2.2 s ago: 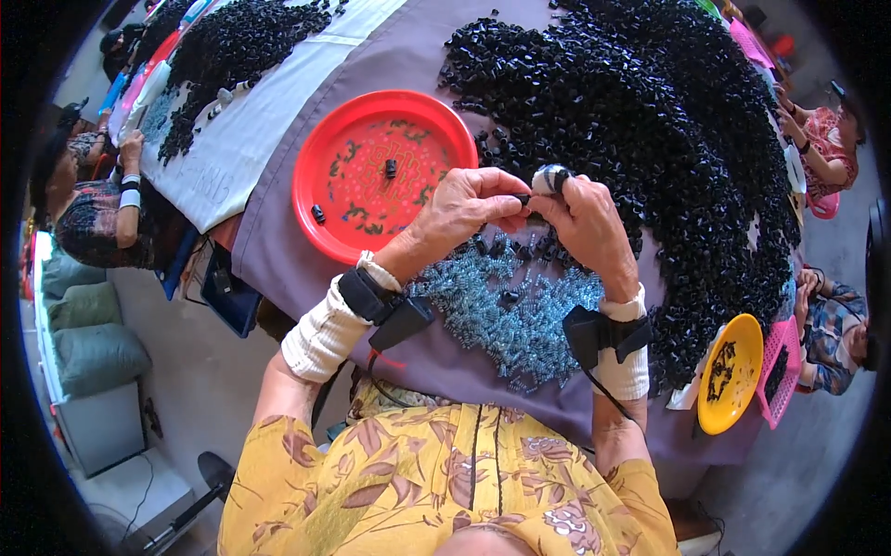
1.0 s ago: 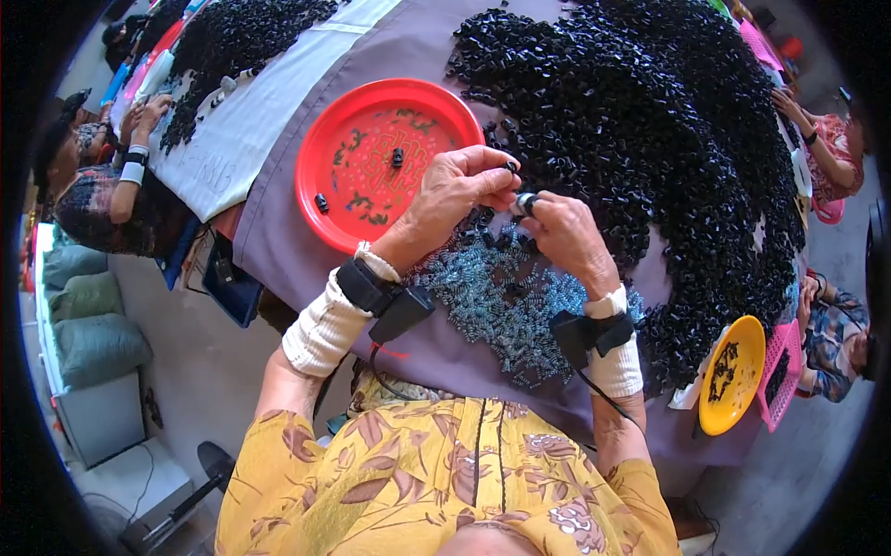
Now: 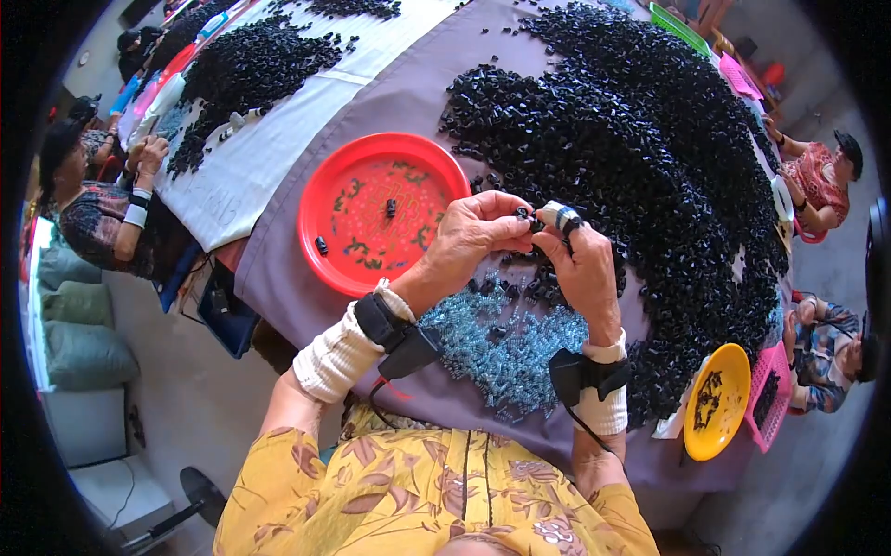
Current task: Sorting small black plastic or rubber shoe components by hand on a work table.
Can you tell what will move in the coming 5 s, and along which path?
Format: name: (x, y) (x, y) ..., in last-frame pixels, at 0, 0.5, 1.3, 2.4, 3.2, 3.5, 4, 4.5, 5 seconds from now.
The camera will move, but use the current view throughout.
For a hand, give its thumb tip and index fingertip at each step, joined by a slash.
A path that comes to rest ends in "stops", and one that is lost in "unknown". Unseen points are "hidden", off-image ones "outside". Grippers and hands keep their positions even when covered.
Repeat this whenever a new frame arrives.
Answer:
small black plastic clip piece: (526, 217) (532, 216) (528, 227) (524, 233) (523, 233) (522, 239) (517, 239) (521, 242) (528, 240)
left hand: (520, 219)/(526, 207) (524, 220)/(530, 210) (520, 234)/(531, 218) (516, 238)/(526, 223) (517, 241)/(527, 226) (511, 245)/(522, 233) (510, 245)/(520, 233) (514, 249)/(522, 237) (521, 239)/(529, 234)
right hand: (536, 238)/(542, 219) (548, 229)/(552, 219) (538, 235)/(546, 225) (534, 245)/(547, 242) (535, 241)/(542, 229) (536, 247)/(540, 237) (533, 250)/(532, 245) (533, 251)/(533, 250) (516, 250)/(539, 244)

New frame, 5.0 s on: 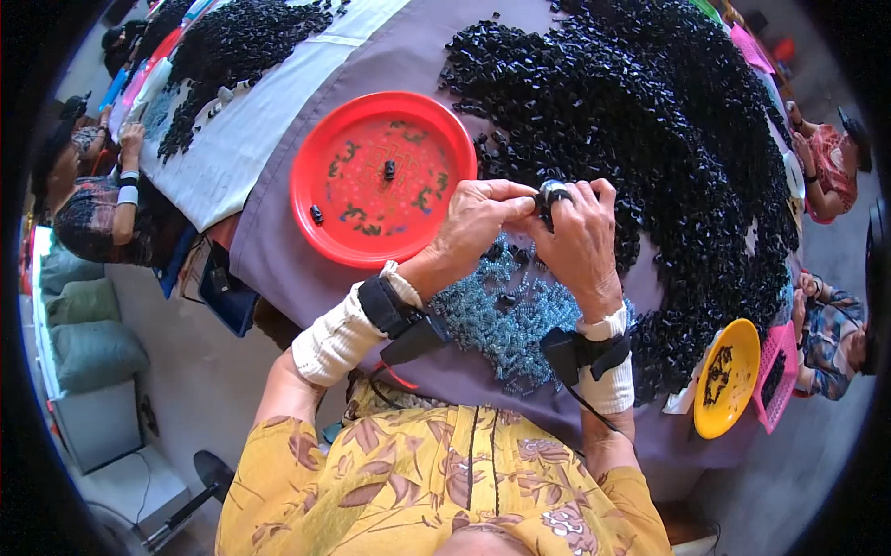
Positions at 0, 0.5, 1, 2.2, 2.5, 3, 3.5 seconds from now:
small black plastic clip piece: (539, 202) (542, 201) (540, 205) (534, 210) (529, 210) (462, 185) (403, 166)
left hand: (531, 201)/(539, 196) (527, 195)/(537, 211) (528, 197)/(537, 215) (522, 186)/(530, 232) (518, 184)/(525, 231) (468, 166)/(486, 182) (482, 178)/(490, 192)
right hand: (525, 213)/(550, 206) (526, 211)/(553, 209) (526, 214)/(547, 213) (525, 217)/(546, 224) (519, 218)/(540, 223) (553, 210)/(569, 201) (554, 233)/(564, 239)

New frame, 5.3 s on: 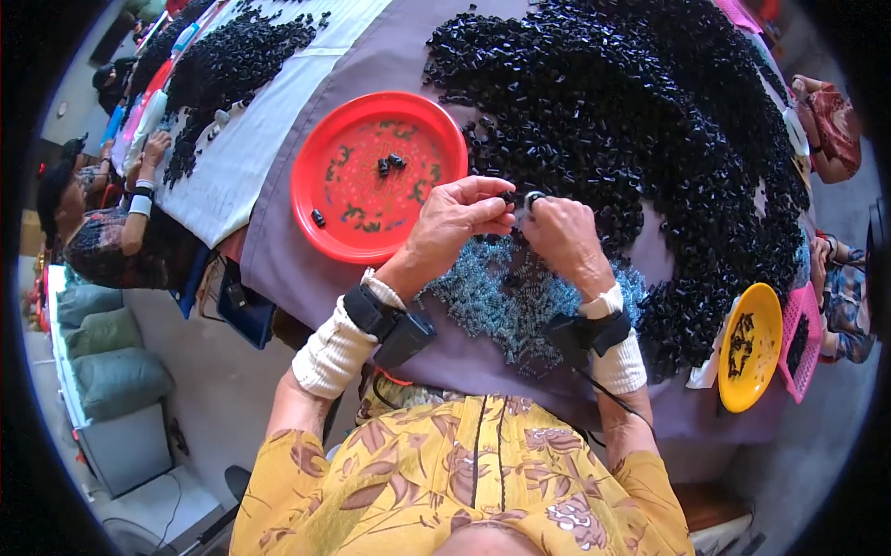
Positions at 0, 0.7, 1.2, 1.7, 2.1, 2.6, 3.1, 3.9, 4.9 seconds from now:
small black plastic clip piece: (508, 199) (518, 205) (509, 187) (485, 176) (494, 175) (507, 170) (518, 158) (520, 167) (524, 167)
left hand: (499, 199)/(507, 188) (512, 211)/(519, 199) (512, 194)/(520, 180) (478, 181)/(484, 170) (485, 177)/(491, 170) (497, 171)/(503, 160) (508, 165)/(512, 149) (517, 179)/(524, 159) (518, 177)/(526, 161)
right hand: (534, 217)/(539, 222) (526, 209)/(536, 200) (514, 193)/(523, 175) (522, 206)/(528, 204) (517, 199)/(533, 198) (515, 187)/(526, 183) (532, 164)/(540, 153) (533, 170)/(539, 161) (539, 175)/(546, 167)

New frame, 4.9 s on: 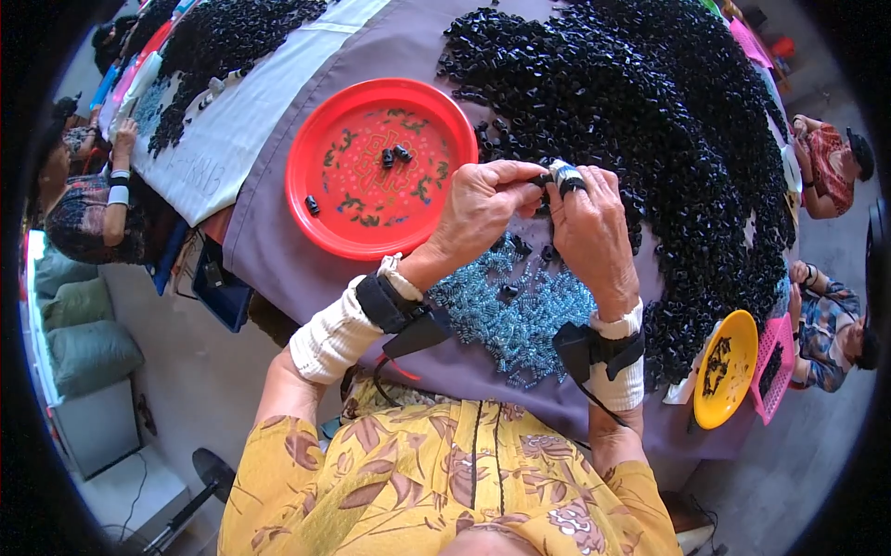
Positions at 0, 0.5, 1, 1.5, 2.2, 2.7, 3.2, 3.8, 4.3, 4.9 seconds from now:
small black plastic clip piece: (540, 179) (540, 191) (536, 192) (546, 190) (544, 197) (545, 201) (544, 206) (362, 147) (349, 137) (349, 137)
small black plastic clip piece: hidden hidden hidden hidden hidden hidden hidden hidden (535, 226) (493, 176)
left hand: (533, 189)/(541, 174) (530, 197)/(541, 184) (531, 199)/(537, 188) (525, 180)/(539, 191) (522, 188)/(542, 207) (525, 184)/(544, 206) (522, 183)/(534, 214) (376, 141)/(402, 156) (501, 199)/(507, 199) (480, 172)/(492, 167)
right hand: (555, 190)/(561, 183) (551, 203)/(556, 198) (546, 201)/(550, 197) (536, 197)/(556, 196) (527, 207)/(555, 210) (524, 211)/(549, 214) (525, 209)/(548, 211) (539, 241)/(556, 241) (537, 240)/(555, 239) (522, 219)/(535, 223)

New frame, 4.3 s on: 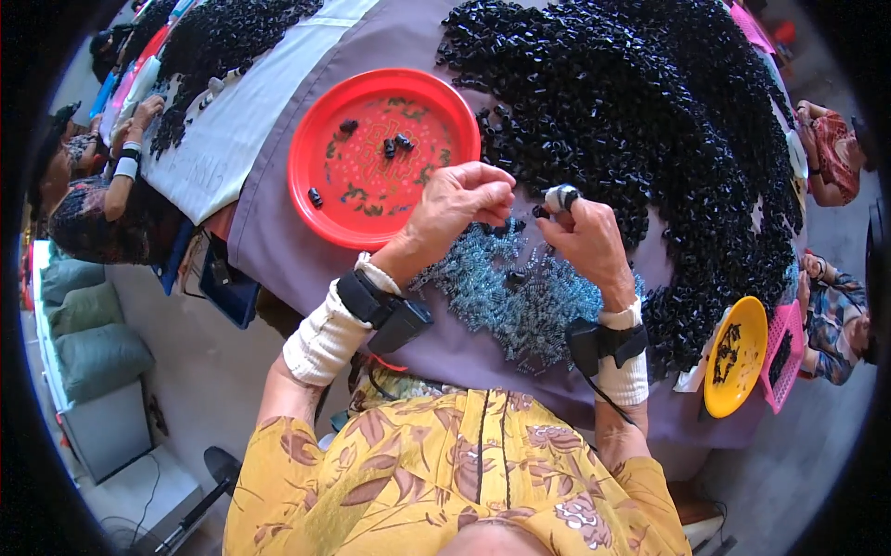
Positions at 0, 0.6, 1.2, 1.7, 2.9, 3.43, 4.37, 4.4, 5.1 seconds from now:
small black plastic clip piece: (540, 211) (495, 161) (489, 169) (523, 189) (538, 173) (520, 167) (503, 159) (509, 158) (527, 163)
left hand: (504, 184)/(511, 184) (482, 157)/(494, 152) (493, 178)/(496, 161) (518, 198)/(529, 181) (525, 183)/(535, 168) (517, 174)/(522, 162) (506, 168)/(512, 159) (506, 165)/(513, 156) (531, 172)/(536, 159)
right hand: (542, 225)/(561, 223) (527, 204)/(540, 208) (522, 205)/(532, 205) (536, 192)/(550, 188) (543, 171)/(543, 151) (540, 219)/(546, 217) (535, 207)/(538, 194) (538, 201)/(538, 185) (543, 186)/(546, 168)

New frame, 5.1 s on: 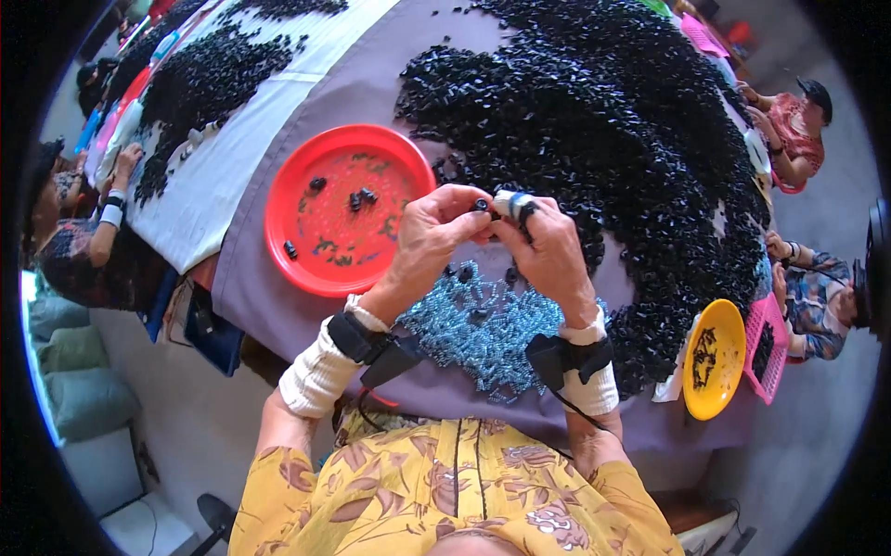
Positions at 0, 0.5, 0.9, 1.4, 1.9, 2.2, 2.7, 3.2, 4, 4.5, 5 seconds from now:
small black plastic clip piece: (482, 206) (501, 205) (504, 210) (503, 214) (503, 212) (504, 215) (504, 219) (501, 224) (499, 229) (513, 222) (515, 224)
left hand: (486, 214)/(490, 201) (496, 213)/(502, 197) (498, 217)/(506, 200) (496, 222)/(509, 206) (498, 221)/(507, 204) (499, 221)/(509, 210) (499, 227)/(506, 214) (489, 230)/(502, 219) (487, 234)/(501, 225) (504, 226)/(509, 219) (501, 215)/(510, 222)
right hand: (497, 226)/(500, 208) (516, 216)/(525, 204) (512, 220)/(523, 210) (515, 222)/(523, 208) (518, 221)/(527, 215) (514, 223)/(521, 220) (512, 225)/(522, 224) (514, 235)/(515, 225) (510, 237)/(512, 230) (511, 237)/(532, 225) (502, 229)/(523, 223)

